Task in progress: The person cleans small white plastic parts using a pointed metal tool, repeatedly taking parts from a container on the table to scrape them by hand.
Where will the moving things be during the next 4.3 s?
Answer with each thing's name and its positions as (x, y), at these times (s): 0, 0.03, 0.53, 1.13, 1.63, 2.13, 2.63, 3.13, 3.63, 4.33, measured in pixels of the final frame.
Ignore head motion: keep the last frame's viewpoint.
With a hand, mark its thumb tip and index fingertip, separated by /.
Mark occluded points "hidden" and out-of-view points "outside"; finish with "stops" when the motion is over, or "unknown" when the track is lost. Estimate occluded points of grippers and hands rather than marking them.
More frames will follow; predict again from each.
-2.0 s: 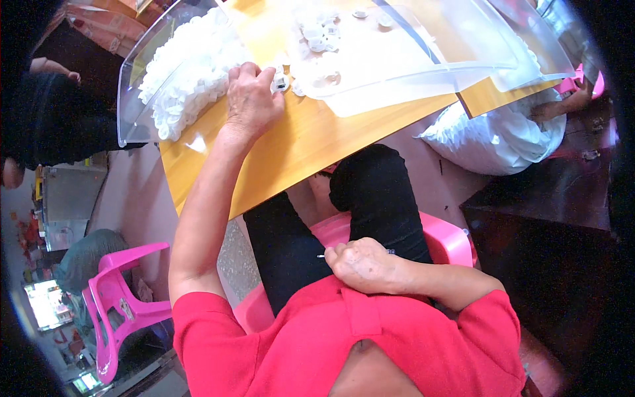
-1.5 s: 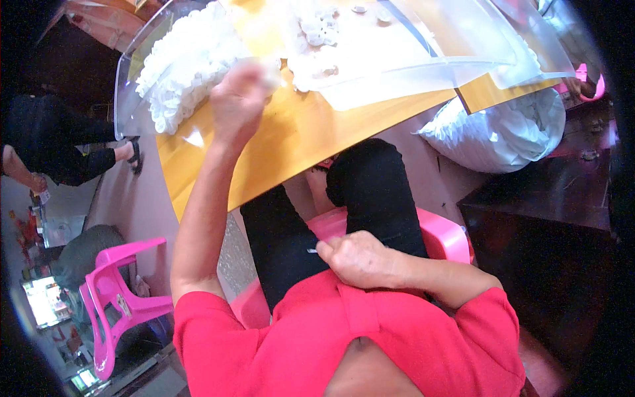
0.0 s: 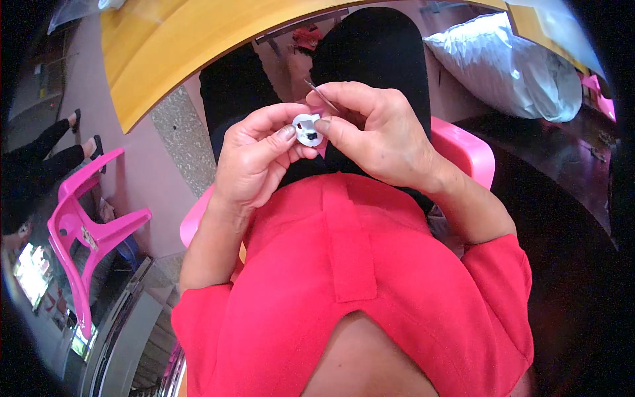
pointed metal tool: (322, 97) (323, 97) (320, 93) (328, 92) (324, 91) (307, 114) (307, 118) (303, 125) (308, 119) (310, 118)
round white plastic part with dark slot: (309, 130) (309, 130) (311, 125) (309, 123) (285, 110) (285, 107) (286, 111) (290, 111) stops
left hand: (291, 128)/(305, 108) (290, 127)/(305, 108) (295, 125)/(304, 112) (299, 137)/(304, 109) (281, 123)/(279, 100) (277, 123)/(274, 99) (285, 128)/(278, 103) (286, 126)/(282, 102) (280, 121)/(281, 99) (285, 123)/(284, 99)
right hand: (323, 123)/(314, 102) (323, 123)/(315, 103) (334, 114)/(320, 91) (330, 113)/(323, 95) (330, 105)/(318, 107) (315, 125)/(302, 134) (318, 133)/(304, 135) (322, 141)/(312, 135) (329, 137)/(313, 128) (336, 137)/(319, 125)

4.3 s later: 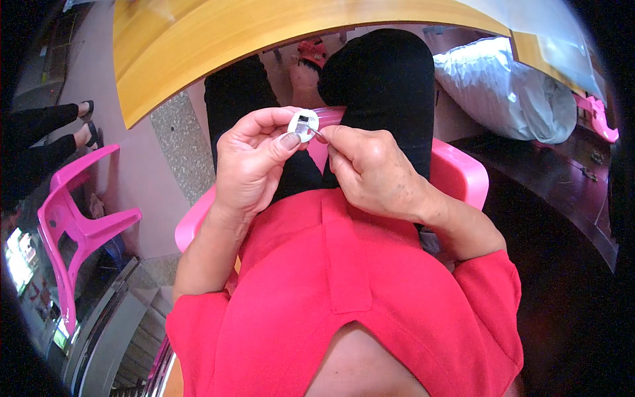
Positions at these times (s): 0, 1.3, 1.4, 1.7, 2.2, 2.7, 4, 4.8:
pointed metal tool: (317, 133) (315, 143) (315, 143) (314, 140) (314, 146) (319, 133) (318, 153) (313, 143)
round white plastic part with dark slot: (304, 125) (308, 136) (309, 136) (308, 134) (311, 139) (305, 130) (316, 148) (305, 135)
left hand: (295, 136)/(295, 112) (296, 129)/(305, 123) (297, 129)/(306, 123) (298, 129)/(305, 123) (307, 134)/(310, 128) (291, 119)/(302, 116) (310, 142)/(315, 136) (286, 124)/(304, 119)
right hand: (341, 153)/(326, 140) (338, 165)/(335, 160) (337, 166)/(335, 160) (331, 166)/(333, 158) (331, 168)/(334, 157) (346, 160)/(340, 145) (342, 173)/(339, 161) (341, 162)/(334, 148)

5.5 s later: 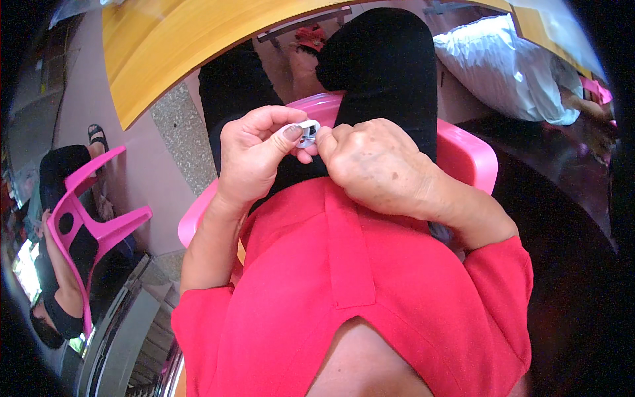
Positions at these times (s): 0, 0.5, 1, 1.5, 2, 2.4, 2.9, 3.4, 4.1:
pointed metal tool: (313, 138) (320, 130) (311, 115) (313, 113) (309, 115) (311, 116) (315, 95) (314, 93) (305, 102)
round white plastic part with dark slot: (308, 133) (312, 128) (270, 106) (257, 97) (250, 87) (257, 91) (280, 103) (293, 117) (289, 116)
left hand: (299, 129)/(307, 117) (314, 132)/(304, 107) (281, 123)/(242, 76) (268, 117)/(224, 72) (223, 88)/(247, 76) (228, 84)/(258, 84) (253, 95)/(277, 95) (271, 103)/(297, 109) (266, 103)/(289, 107)
right hand: (338, 157)/(335, 143) (344, 155)/(344, 143) (341, 140)/(339, 129) (345, 133)/(331, 112) (340, 137)/(328, 119) (337, 138)/(331, 122) (344, 114)/(327, 99) (329, 115)/(317, 105) (319, 122)/(308, 108)

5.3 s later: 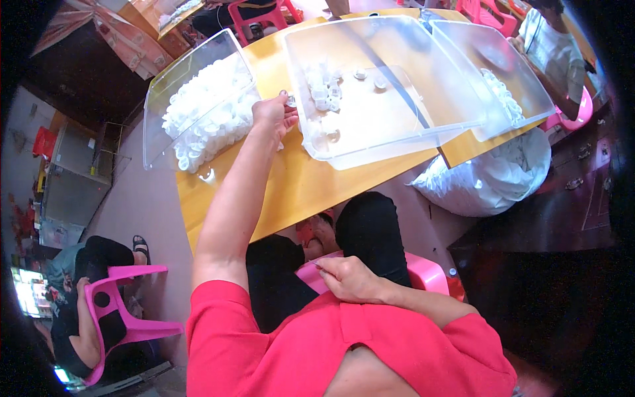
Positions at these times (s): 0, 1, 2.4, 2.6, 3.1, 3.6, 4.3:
pointed metal tool: (320, 268) (323, 251) (274, 269) (277, 268) (278, 261) stops
round white plastic part: hidden (273, 200) (264, 264) (264, 264) (267, 264) (269, 261) (273, 265)
left hand: (285, 92)/(291, 101) (274, 210)/(265, 189) (259, 269)/(261, 254) (258, 270)/(262, 253) (261, 268)/(263, 254) (264, 266)/(265, 250) (272, 269)/(271, 255)
right hand: (318, 275)/(327, 275) (330, 257)/(326, 251) (291, 277)/(274, 267) (294, 276)/(278, 266) (290, 270)/(277, 263) (299, 271)/(283, 257) (295, 275)/(292, 267)

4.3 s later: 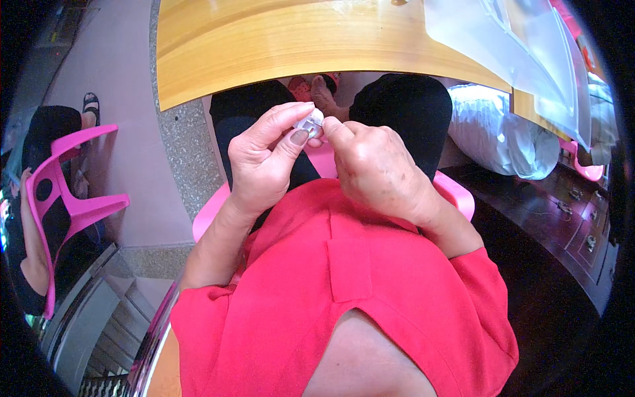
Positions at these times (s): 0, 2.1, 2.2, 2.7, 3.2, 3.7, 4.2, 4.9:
pointed metal tool: (319, 125) (317, 124) (317, 126) (327, 135) (323, 136) (319, 139) stops
round white plastic part: (311, 125) (307, 115) (309, 118) (323, 131) (316, 131) (316, 135) (318, 142) (316, 134)
left hand: (307, 132)/(312, 109) (305, 127)/(304, 101) (309, 130)/(307, 105) (322, 141)/(326, 122) (307, 128)/(319, 115) (310, 131)/(324, 121) (315, 139)/(327, 130) (308, 127)/(321, 120)
right hand: (339, 151)/(335, 136) (329, 139)/(318, 140) (332, 143)/(325, 143) (355, 161)/(350, 149) (347, 156)/(344, 151) (349, 160)/(339, 151) (354, 162)/(336, 158) (349, 160)/(342, 147)

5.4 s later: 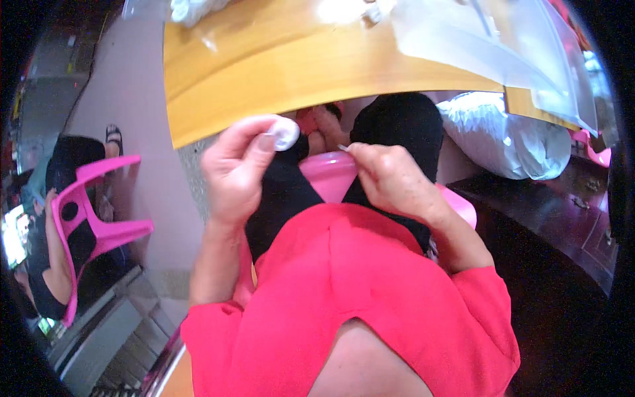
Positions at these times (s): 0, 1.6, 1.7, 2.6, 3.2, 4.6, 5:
pointed metal tool: (344, 149) (345, 136) (342, 138) (316, 168) (316, 162) (321, 165) (326, 158)
round white plastic part: hidden (334, 151) (331, 156) (303, 161) (304, 160) (312, 164) (312, 159)
left hand: (267, 130)/(270, 114) (324, 153)/(326, 134) (325, 160)/(326, 137) (301, 173)/(301, 145) (300, 172)/(301, 146) (308, 169)/(310, 152) (302, 162)/(309, 142)
right hand: (364, 166)/(355, 158) (350, 153)/(347, 150) (348, 156)/(345, 151) (338, 182)/(317, 164) (332, 178)/(317, 166) (346, 186)/(339, 170) (355, 183)/(346, 167)

